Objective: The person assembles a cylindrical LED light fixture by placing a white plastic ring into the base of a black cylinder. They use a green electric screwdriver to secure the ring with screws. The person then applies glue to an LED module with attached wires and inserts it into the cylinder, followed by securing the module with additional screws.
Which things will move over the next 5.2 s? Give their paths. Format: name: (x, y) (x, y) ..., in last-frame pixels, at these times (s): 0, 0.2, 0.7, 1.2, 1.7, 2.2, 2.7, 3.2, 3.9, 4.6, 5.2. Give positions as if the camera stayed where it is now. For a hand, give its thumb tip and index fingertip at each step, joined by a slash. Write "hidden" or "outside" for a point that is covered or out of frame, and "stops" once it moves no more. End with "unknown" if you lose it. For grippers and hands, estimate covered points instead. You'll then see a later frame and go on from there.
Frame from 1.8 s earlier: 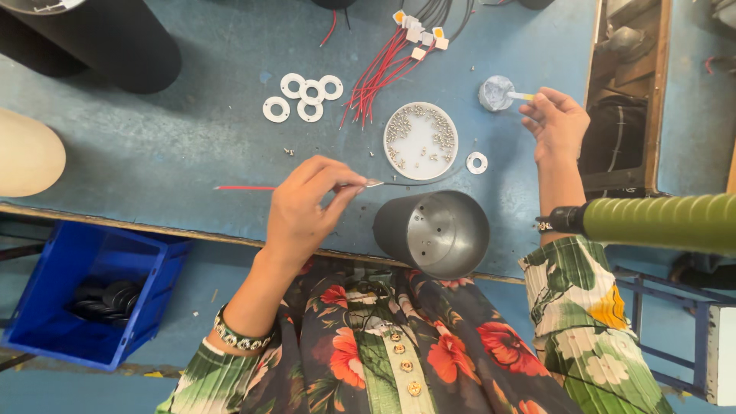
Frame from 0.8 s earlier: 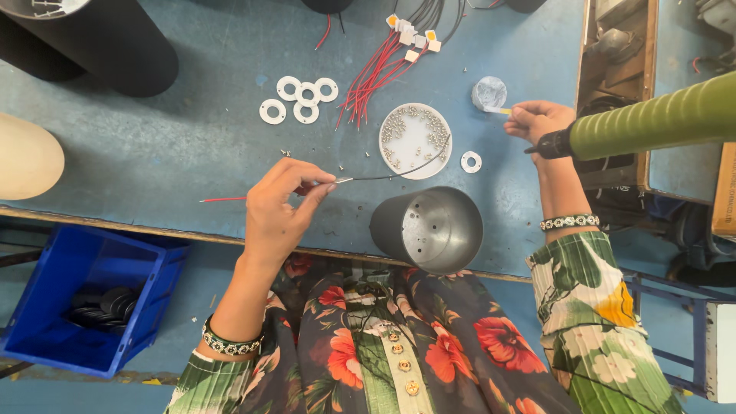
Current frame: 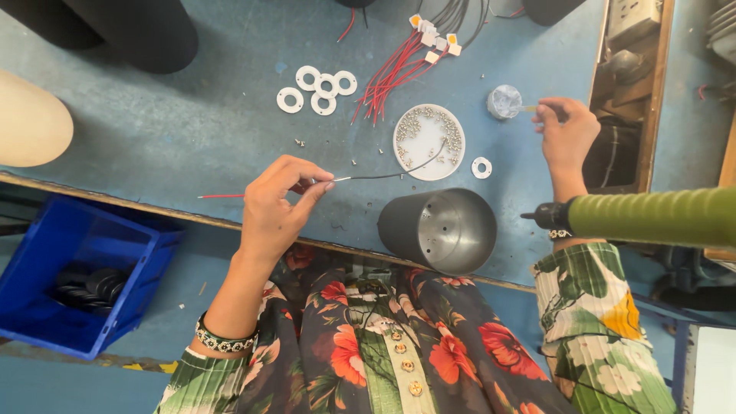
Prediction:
LED module with red and black wires: (340, 179) (335, 182) (330, 181) (330, 180) (331, 182) (329, 182) (327, 181) (353, 177) (412, 158) (401, 199) (403, 203)
thin yellow applicator stick: (527, 108) (522, 108) (517, 108) (524, 102) (527, 100) (532, 103) (522, 113) (529, 90) (512, 134) (482, 211) (443, 198)
left hand: (327, 184)/(326, 174) (321, 186)/(320, 176) (318, 186)/(314, 176) (318, 186)/(315, 176) (320, 186)/(317, 178) (318, 187)/(314, 178) (315, 188)/(311, 178) (338, 183)/(338, 173) (398, 162)/(397, 156) (383, 203)/(380, 199) (387, 210)/(383, 207)
right hand: (539, 104)/(539, 100) (531, 101)/(530, 101) (527, 96)/(524, 97) (536, 103)/(536, 98) (540, 100)/(535, 97) (549, 103)/(545, 101) (536, 111)/(533, 109) (542, 97)/(540, 91) (630, 193)/(635, 188) (519, 218)/(520, 212) (475, 201)/(473, 192)

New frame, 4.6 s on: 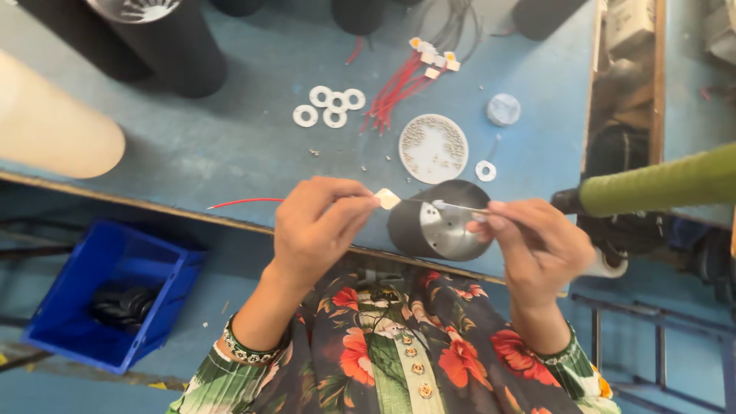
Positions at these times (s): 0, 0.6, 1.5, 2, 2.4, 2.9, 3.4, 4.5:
LED module with red and black wires: (386, 199) (387, 202) (390, 215) (391, 219) (389, 219) (390, 220) (397, 223) (409, 230)
thin yellow applicator stick: (463, 208) (428, 199) (419, 220) (422, 223) (423, 224) (435, 218) (427, 223) (426, 231)
left hand: (371, 205)/(367, 199) (374, 210)/(368, 205) (378, 222)/(370, 221) (374, 227)/(369, 226) (376, 226)/(367, 222) (375, 227)/(370, 226) (385, 231)/(373, 231) (398, 237)/(387, 234)
right hand: (498, 213)/(498, 207) (457, 200)/(455, 191) (451, 221)/(441, 220) (454, 225)/(443, 225) (457, 228)/(449, 229) (466, 217)/(465, 209) (457, 229)/(457, 225) (433, 245)/(451, 246)

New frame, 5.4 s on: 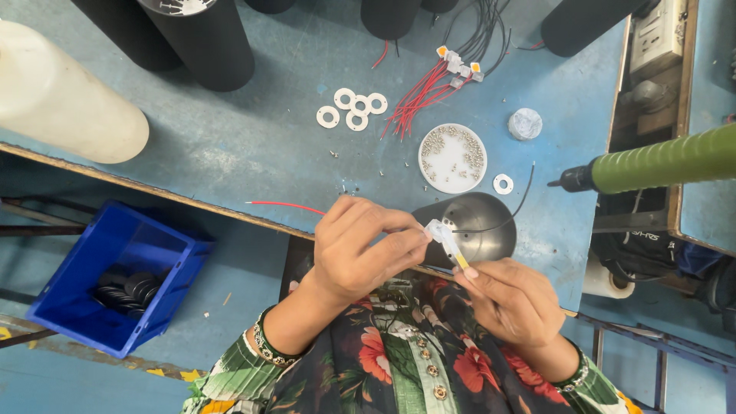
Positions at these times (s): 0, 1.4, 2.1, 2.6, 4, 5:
LED module with red and black wires: (437, 231) (415, 208) (386, 194) (371, 194) (408, 238) (543, 209)
thin yellow applicator stick: (455, 252) (490, 176) (543, 113) (547, 105) (542, 138) (542, 138)
left hand: (422, 235)/(415, 234) (398, 215)/(392, 207) (369, 202)/(366, 195) (357, 200)/(350, 195) (385, 242)/(379, 236) (474, 219)/(480, 203)
right hand: (458, 271)/(475, 269) (516, 193)/(512, 185) (555, 114)/(555, 117) (555, 110)/(558, 107) (471, 244)/(468, 234) (555, 223)/(562, 223)

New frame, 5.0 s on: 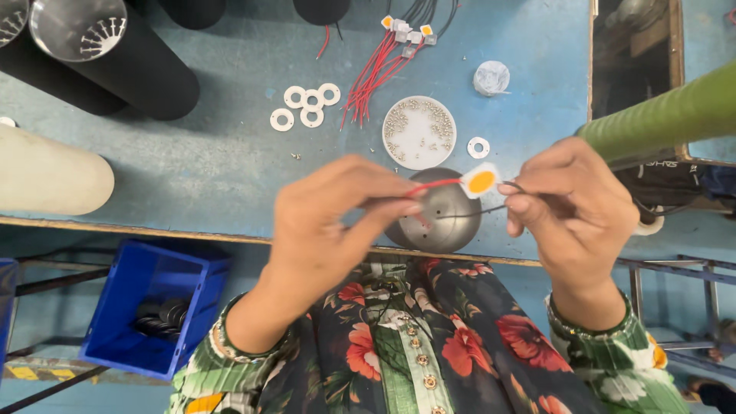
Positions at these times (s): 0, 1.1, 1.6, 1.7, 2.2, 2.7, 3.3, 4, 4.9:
LED module with red and black wires: (481, 181) (451, 202) (449, 202) (448, 202) (437, 205) (451, 212) (449, 205) (439, 197) (434, 195)
left hand: (403, 209)/(402, 192) (407, 208)/(405, 198) (405, 206)/(403, 195) (405, 205)/(403, 194) (410, 205)/(403, 196) (411, 204)/(420, 195) (410, 207)/(406, 206) (434, 216)/(435, 182) (427, 206)/(420, 186)
right hand: (506, 190)/(513, 188) (480, 203)/(482, 198) (476, 205)/(480, 198) (475, 206)/(479, 199) (467, 206)/(470, 199) (462, 209)/(458, 198) (464, 211)/(470, 198) (459, 198)/(459, 192) (419, 269)/(465, 165)

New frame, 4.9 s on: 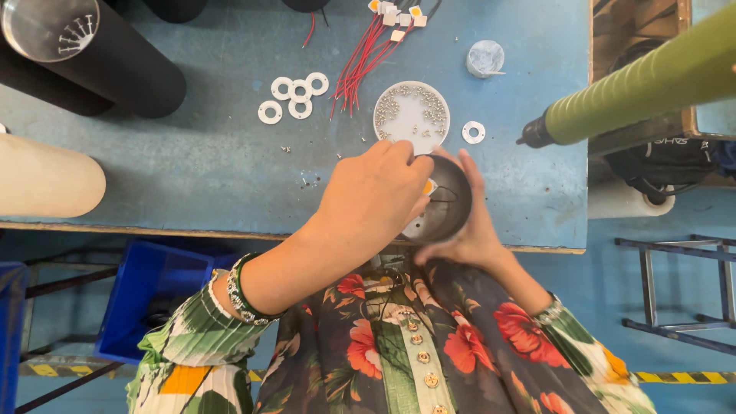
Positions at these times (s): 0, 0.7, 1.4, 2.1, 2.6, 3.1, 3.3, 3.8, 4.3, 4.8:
LED module with red and black wires: (428, 187) (392, 226) (373, 228) hidden hidden hidden hidden hidden hidden hidden
short black cylindrical lamp housing: (429, 201) (398, 232) (387, 236) (380, 243) (379, 242) (387, 233) stops
left hand: (421, 199)/(413, 178) (389, 244)/(375, 225) (366, 260)/(399, 223) (354, 274)/(368, 238) (369, 277)/(381, 247) (388, 243)/(404, 208) (393, 242)/(414, 203) (398, 235)/(421, 196) (379, 247)/(401, 204) (376, 250)/(395, 207)
right hand: (417, 262)/(464, 153) (385, 281)/(417, 190) (380, 287)/(405, 193) (372, 289)/(399, 199) (378, 293)/(400, 197) (377, 282)/(408, 190) (380, 278)/(413, 187) (380, 273)/(414, 187) (380, 276)/(411, 182) (378, 279)/(408, 184)

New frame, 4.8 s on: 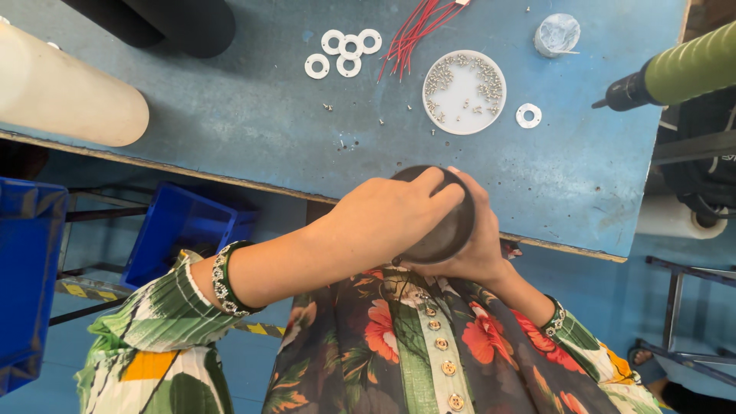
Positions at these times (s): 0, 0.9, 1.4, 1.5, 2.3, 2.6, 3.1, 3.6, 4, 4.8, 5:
LED module with red and black wires: hidden hidden hidden hidden (421, 213) (423, 217) (430, 214) (435, 211) (435, 207) (431, 212) (425, 207)
left hand: (413, 234)/(441, 193) (428, 223)/(445, 203) (407, 229)/(419, 201) (404, 230)/(418, 204) (421, 229)/(430, 191) (416, 220)/(416, 207) (400, 224)/(411, 204) (409, 221)/(421, 195) (425, 216)/(428, 183) (419, 223)/(418, 195) (404, 218)/(409, 190)
right hand: (406, 263)/(456, 171) (408, 261)/(462, 169) (401, 263)/(447, 177) (401, 261)/(447, 176) (401, 262)/(446, 173) (400, 261)/(445, 174) (399, 267)/(442, 173) (400, 264)/(441, 171) (405, 260)/(446, 167) stops

